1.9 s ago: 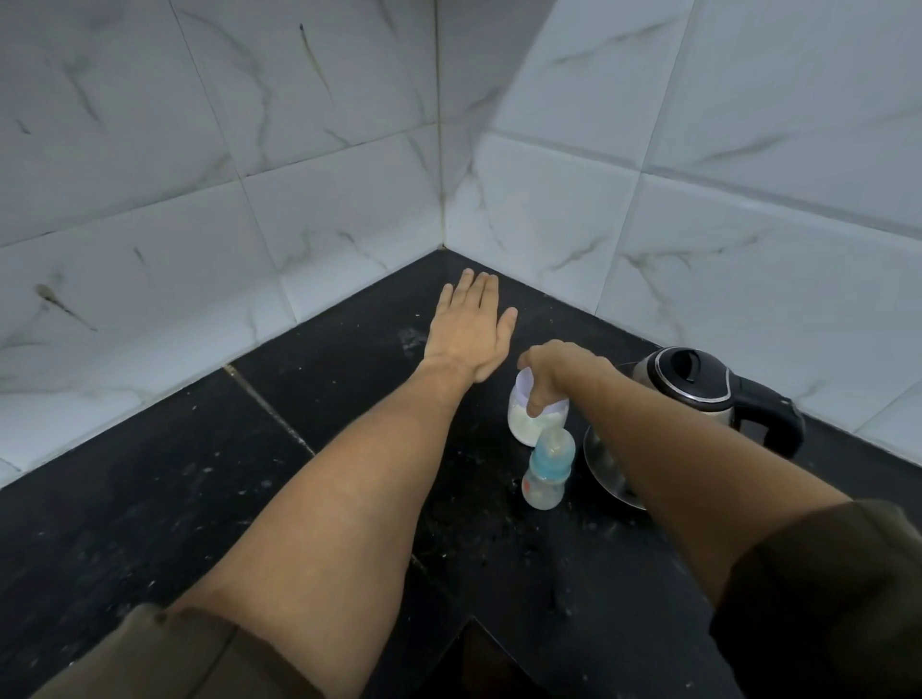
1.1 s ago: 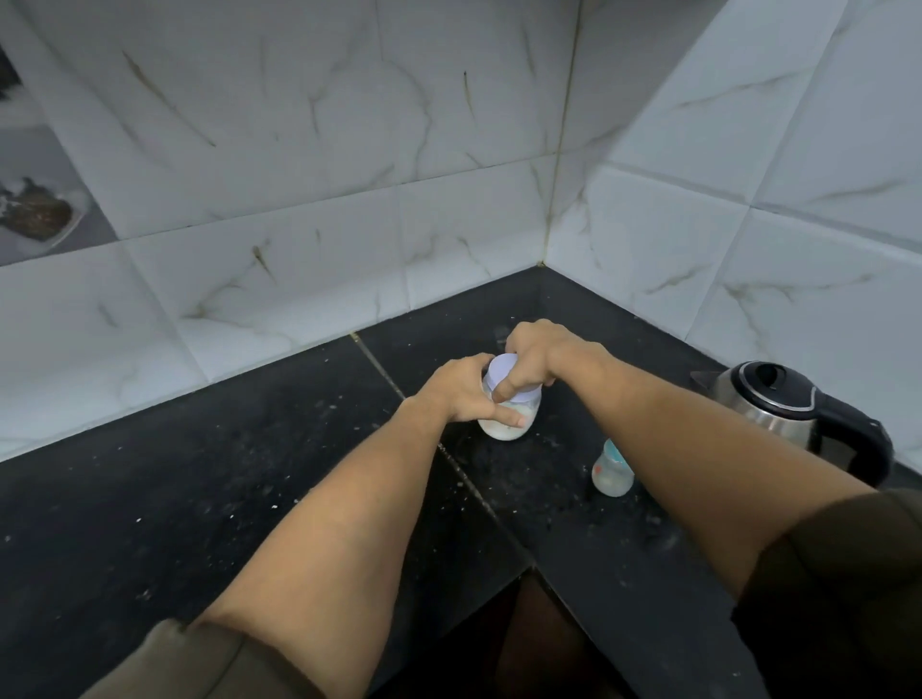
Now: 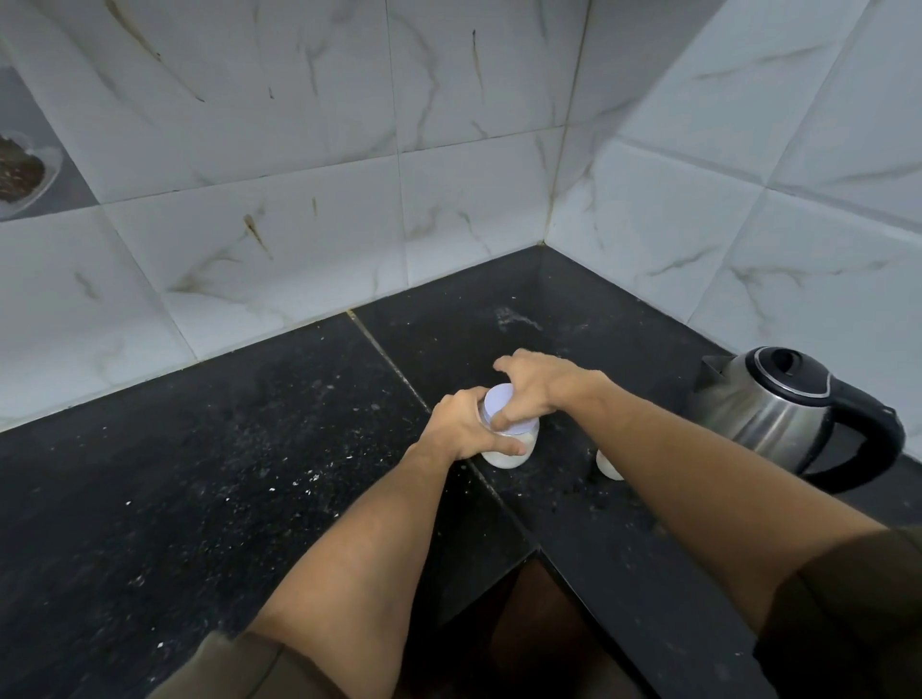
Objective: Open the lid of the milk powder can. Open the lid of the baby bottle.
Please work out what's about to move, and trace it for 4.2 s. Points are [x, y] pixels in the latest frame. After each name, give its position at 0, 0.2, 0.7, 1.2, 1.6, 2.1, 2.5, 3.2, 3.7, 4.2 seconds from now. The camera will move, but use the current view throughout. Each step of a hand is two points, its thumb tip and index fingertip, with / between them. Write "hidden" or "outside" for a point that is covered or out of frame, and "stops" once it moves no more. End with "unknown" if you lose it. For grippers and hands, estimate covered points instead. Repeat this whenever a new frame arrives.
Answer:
lavender jar lid: [503, 405] [504, 405] [504, 406] [497, 383] [498, 356] [487, 382] stops
clear baby bottle: [608, 466] [608, 466] [608, 466] [608, 466] [608, 466] [608, 466] [608, 466] [615, 455] stops
clear dome bottle cap: [629, 428] [629, 428] [629, 428] [629, 428] [629, 428] [629, 428] [629, 428] [625, 417] [649, 413] [675, 402]
teal bottle ring with nipple: [628, 435] [628, 435] [628, 435] [628, 435] [628, 435] [628, 435] [628, 435] [628, 435] [637, 428] [644, 424]
left hand: [522, 451]/[497, 414] [523, 451]/[497, 411] [522, 452]/[498, 410] [523, 454]/[498, 413] [470, 361]/[450, 367] [460, 335]/[451, 358] [518, 328]/[507, 325] [637, 459]/[616, 411] [668, 452]/[647, 438] [661, 449]/[640, 433]
right hand: [498, 428]/[507, 386] [511, 427]/[500, 393] [513, 424]/[492, 383] [495, 404]/[483, 359] [495, 368]/[508, 349] [504, 393]/[505, 384] [556, 363]/[554, 352] [633, 445]/[630, 417] [657, 437]/[649, 416] [681, 417]/[664, 396]

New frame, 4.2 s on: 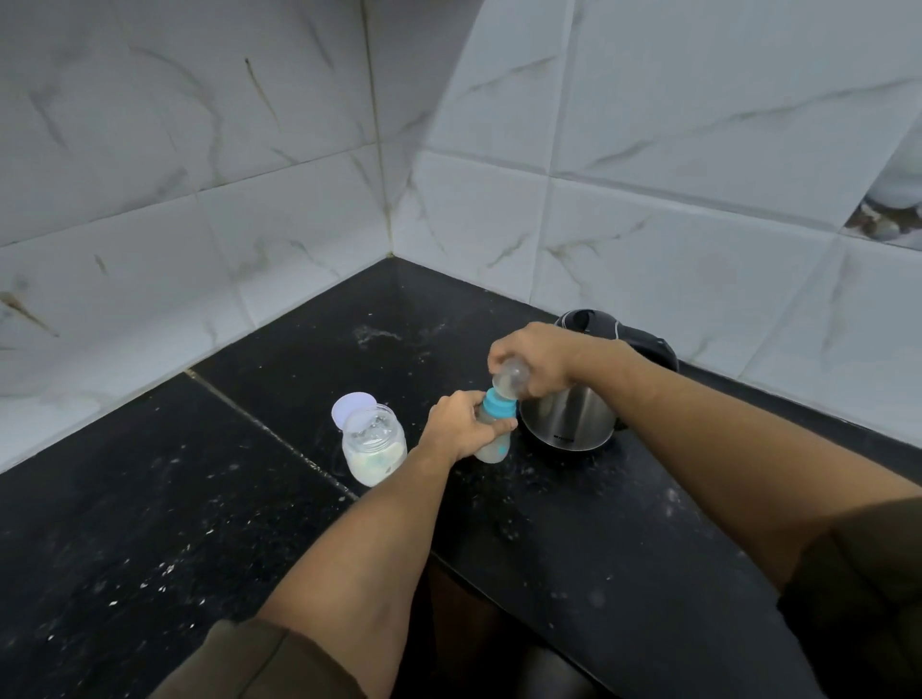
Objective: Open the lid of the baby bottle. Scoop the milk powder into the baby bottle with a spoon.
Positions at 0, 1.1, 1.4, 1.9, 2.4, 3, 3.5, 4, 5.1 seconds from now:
clear baby bottle: [493, 440] [496, 438] [490, 425] [481, 423] [479, 418] [477, 417] [467, 407] [485, 426] [471, 448]
clear dome bottle cap: [511, 378] [575, 512] stops
teal bottle ring with nipple: [498, 404] [502, 406] [492, 389] [487, 391] [486, 391] [489, 390] [505, 405] [557, 488] [546, 502]
left hand: [513, 423]/[496, 413] [519, 431]/[491, 408] [515, 421]/[492, 404] [506, 419]/[485, 411] [505, 416]/[483, 403] [505, 415]/[487, 397] [488, 412]/[461, 400] [511, 429]/[484, 420] [414, 341]/[411, 338]
right hand: [515, 390]/[499, 376] [523, 441]/[536, 417] [479, 400]/[505, 387] [502, 413]/[477, 391] [494, 404]/[476, 379] [480, 394]/[493, 375] [506, 421]/[504, 394] [568, 499]/[551, 471] [452, 374]/[452, 375]

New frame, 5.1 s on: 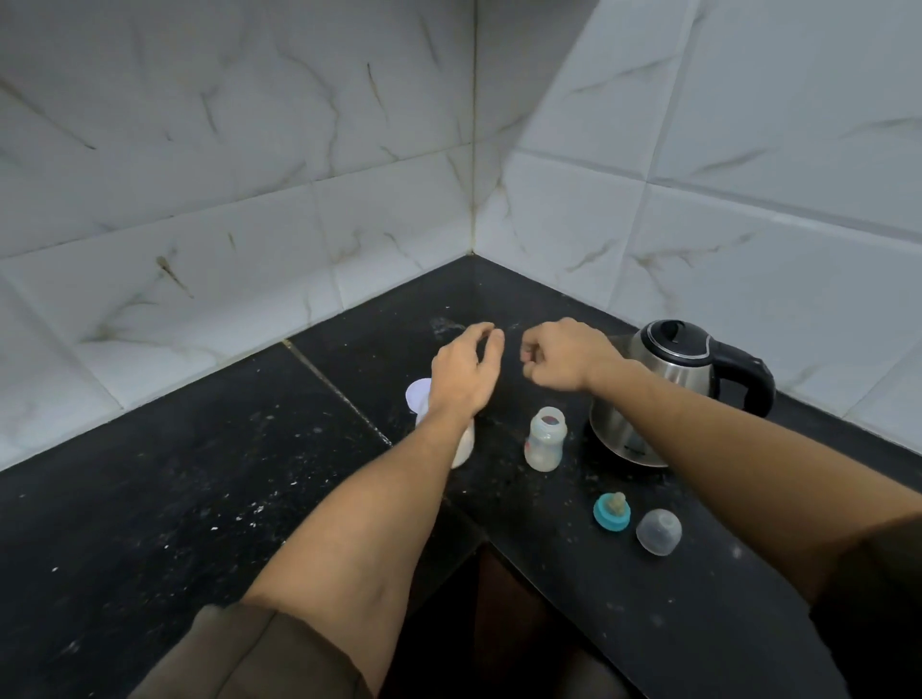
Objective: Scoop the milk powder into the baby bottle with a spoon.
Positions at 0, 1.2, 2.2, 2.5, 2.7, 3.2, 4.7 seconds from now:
clear milk powder jar: [458, 444] [417, 379] [420, 362] [426, 362] [425, 361] [418, 349] [433, 357]
left hand: [496, 333]/[492, 330] [457, 409]/[439, 369] [457, 393]/[442, 351] [466, 392]/[454, 346] [463, 391]/[451, 349] [453, 381]/[431, 341] [467, 385]/[440, 345]
right hand: [529, 369]/[528, 370] [445, 406]/[454, 396] [459, 362]/[447, 362] [455, 353]/[456, 362] [452, 349]/[455, 364] [463, 352]/[463, 347] [484, 354]/[476, 356]

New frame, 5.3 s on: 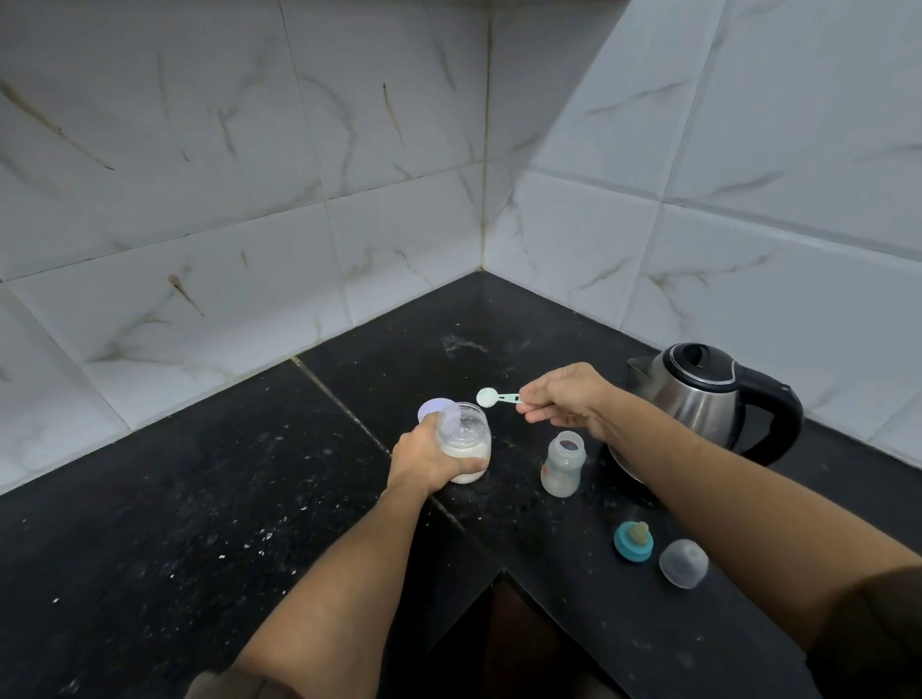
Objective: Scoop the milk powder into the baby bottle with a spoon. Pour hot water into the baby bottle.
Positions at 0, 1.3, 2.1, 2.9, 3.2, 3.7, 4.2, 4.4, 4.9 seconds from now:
clear baby bottle: [562, 464] [566, 456] [567, 442] [559, 471] stops
small mint measuring scoop: [496, 398] [582, 425] [585, 411] [581, 387] [544, 369] [465, 422] hidden hidden hidden
left hand: [486, 464]/[451, 424] [589, 468]/[563, 442] [596, 451]/[563, 421] [603, 443]/[538, 399] [493, 326]/[483, 328] [412, 356]/[408, 366] [405, 360]/[399, 366] [411, 345]/[408, 354] [597, 344]/[581, 333]
right hand: [525, 396]/[522, 398] [614, 423]/[605, 426] [623, 439]/[611, 425] [617, 389]/[609, 391] [570, 363]/[560, 369] [483, 400]/[473, 403] [472, 413]/[471, 416] [480, 398]/[473, 402] [671, 334]/[659, 335]

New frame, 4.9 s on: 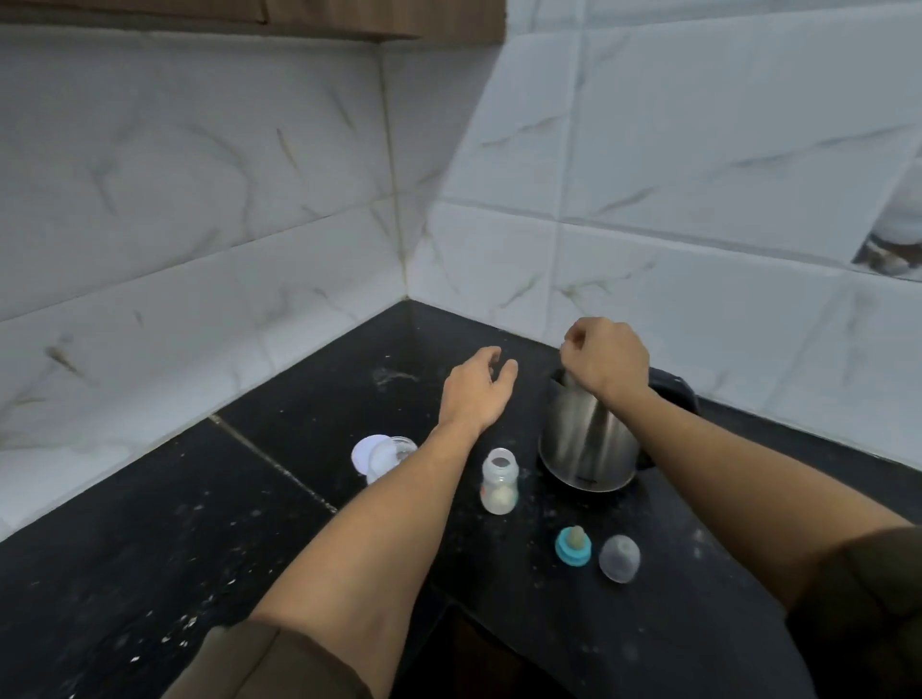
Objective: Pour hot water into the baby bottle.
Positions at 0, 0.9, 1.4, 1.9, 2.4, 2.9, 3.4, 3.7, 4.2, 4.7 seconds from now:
clear baby bottle: [498, 481] [498, 481] [495, 480] [488, 440] [481, 421] [482, 423] [486, 423] stops
steel electric kettle: [594, 425] [605, 426] [600, 428] [589, 423] [582, 406] [577, 400] [580, 399] [582, 397] stops
left hand: [512, 362]/[498, 353] [552, 390]/[544, 393] [539, 487]/[487, 444] [508, 452]/[490, 435] [494, 438]/[480, 420] [491, 441]/[480, 419] [495, 442]/[485, 419] stops
right hand: [575, 344]/[566, 346] [631, 360]/[669, 400] [622, 358]/[655, 398] [572, 341]/[614, 366] [529, 332]/[578, 338] [511, 336]/[566, 333] [508, 336]/[563, 329] [509, 334]/[563, 327] [510, 333]/[564, 324] [516, 334]/[569, 324]

